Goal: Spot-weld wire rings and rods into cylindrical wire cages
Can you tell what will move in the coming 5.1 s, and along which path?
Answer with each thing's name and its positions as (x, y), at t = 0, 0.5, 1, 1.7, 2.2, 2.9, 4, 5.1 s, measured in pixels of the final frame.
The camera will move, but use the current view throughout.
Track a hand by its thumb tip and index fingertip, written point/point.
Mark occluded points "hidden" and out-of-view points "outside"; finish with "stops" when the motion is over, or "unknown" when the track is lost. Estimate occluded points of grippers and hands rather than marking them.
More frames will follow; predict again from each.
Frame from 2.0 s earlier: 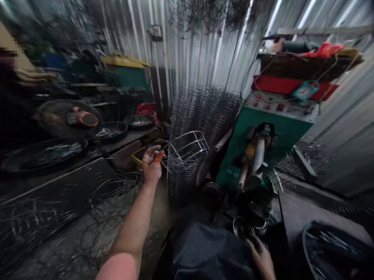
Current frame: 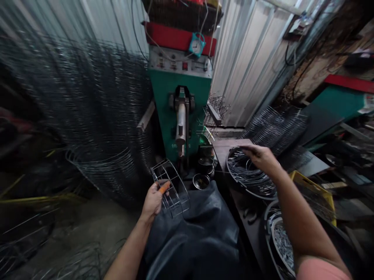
cylindrical wire cage: (170, 187) (169, 175) (172, 173) (172, 173) (172, 172) (174, 175) (175, 174) (171, 167)
wire ring: (243, 159) (194, 164) (195, 160) (195, 159) (194, 159) (196, 161) (198, 160) (190, 151)
wire ring: hidden hidden hidden hidden hidden (255, 165) (213, 163) (193, 158)
left hand: (171, 183)/(169, 182) (171, 168)/(169, 169) (173, 165)/(171, 167) (174, 162)/(171, 164) (174, 159)/(171, 161) (169, 175)/(166, 166) (175, 163)/(170, 163) (171, 156)/(168, 158)
right hand: (245, 152)/(239, 149) (204, 159)/(202, 159) (203, 156)/(202, 157) (203, 155)/(202, 156) (202, 154)/(201, 155) (267, 161)/(267, 162) (224, 153)/(218, 152) (201, 156)/(199, 157)

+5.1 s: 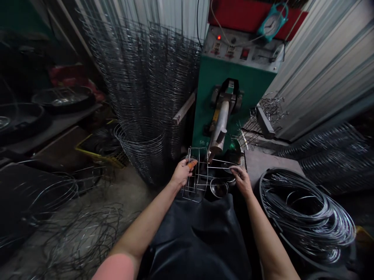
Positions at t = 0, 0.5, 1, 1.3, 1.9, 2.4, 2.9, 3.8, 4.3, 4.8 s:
cylindrical wire cage: (196, 174) (196, 172) (196, 172) (191, 174) (190, 229) (194, 235) (185, 231) (185, 221) (197, 192) (199, 183)
wire ring: (222, 162) (223, 159) (222, 157) (220, 170) (226, 203) (218, 195) (206, 191) (204, 203) hidden hidden
wire ring: (222, 169) (222, 165) (222, 164) (217, 178) (227, 212) (211, 195) (199, 190) (205, 213) hidden hidden
left hand: (199, 161)/(194, 162) (201, 157)/(196, 158) (201, 155)/(196, 157) (192, 166)/(190, 166) (181, 197)/(190, 199) (161, 213)/(176, 213) (150, 228)/(160, 229) (186, 224)/(173, 193) (200, 185)/(189, 171) (202, 174)/(191, 162)
right hand: (232, 170)/(229, 170) (232, 166)/(230, 166) (232, 165)/(229, 164) (228, 181)/(224, 180) (229, 274)/(219, 256) (211, 263)/(208, 257) (180, 255)/(180, 254) (211, 204)/(212, 197) (215, 174)/(216, 176) (216, 164)/(216, 166)

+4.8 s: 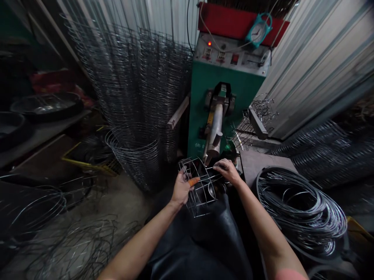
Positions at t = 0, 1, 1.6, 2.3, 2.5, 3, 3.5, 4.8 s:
cylindrical wire cage: (197, 187) (200, 184) (195, 177) (196, 183) (189, 201) (200, 236) (211, 274) (193, 255)
wire ring: hidden (219, 164) (219, 170) (220, 178) (220, 180) (224, 192) (231, 215) hidden
wire ring: hidden (219, 172) (219, 178) (220, 185) (220, 187) (223, 198) (230, 220) hidden
left hand: (200, 178)/(187, 167) (201, 173)/(191, 163) (196, 167)/(186, 159) (193, 173)/(187, 163) (180, 192)/(182, 180) (190, 211)/(190, 182) (205, 215)/(219, 209) (195, 173)/(200, 169)
right hand: (213, 167)/(213, 168) (221, 170)/(224, 171) (213, 166)/(216, 166) (214, 174)/(216, 172) (231, 190)/(229, 178) (201, 198)/(202, 195) (307, 237)/(301, 227) (216, 176)/(211, 172)

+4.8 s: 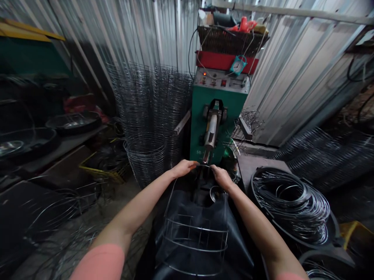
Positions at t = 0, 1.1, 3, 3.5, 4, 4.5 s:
cylindrical wire cage: (196, 235) (196, 235) (184, 210) (184, 204) (185, 196) (187, 189)
wire ring: hidden hidden (208, 183) (205, 179) (202, 171) hidden
wire ring: hidden hidden (211, 189) (207, 183) (204, 175) hidden
short wire rod: hidden hidden (303, 262) (211, 178) (208, 170) (207, 164)
left hand: (196, 167)/(200, 165) (196, 165)/(200, 162) (184, 218)/(174, 207) (183, 207)/(175, 200) (183, 194)/(176, 191) (186, 184)/(176, 183)
right hand: (213, 171)/(209, 168) (212, 166)/(209, 167) (306, 268)/(308, 272) (212, 178)/(212, 184) (208, 169)/(208, 175) (208, 163)/(208, 168)

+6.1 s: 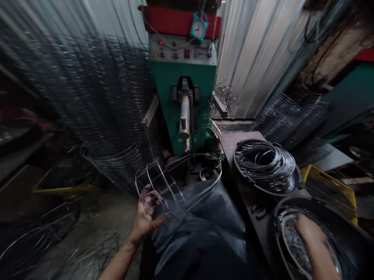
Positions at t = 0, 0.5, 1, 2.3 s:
cylindrical wire cage: (160, 191) (177, 199) (177, 199) (171, 187)
wire ring: (194, 175) (178, 164) (192, 165) (187, 160)
wire ring: (196, 181) (182, 167) (194, 168) (190, 164)
short wire rod: hidden hidden (253, 191) (192, 158)
left hand: (165, 214)/(150, 187) (159, 204)/(167, 196) (167, 211)/(166, 196) (159, 187)/(159, 183)

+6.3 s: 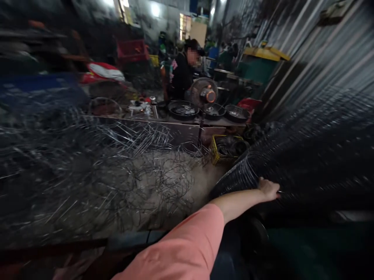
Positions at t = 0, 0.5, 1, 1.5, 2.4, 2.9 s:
cylindrical wire cage: (257, 173) (258, 217) outside outside outside outside

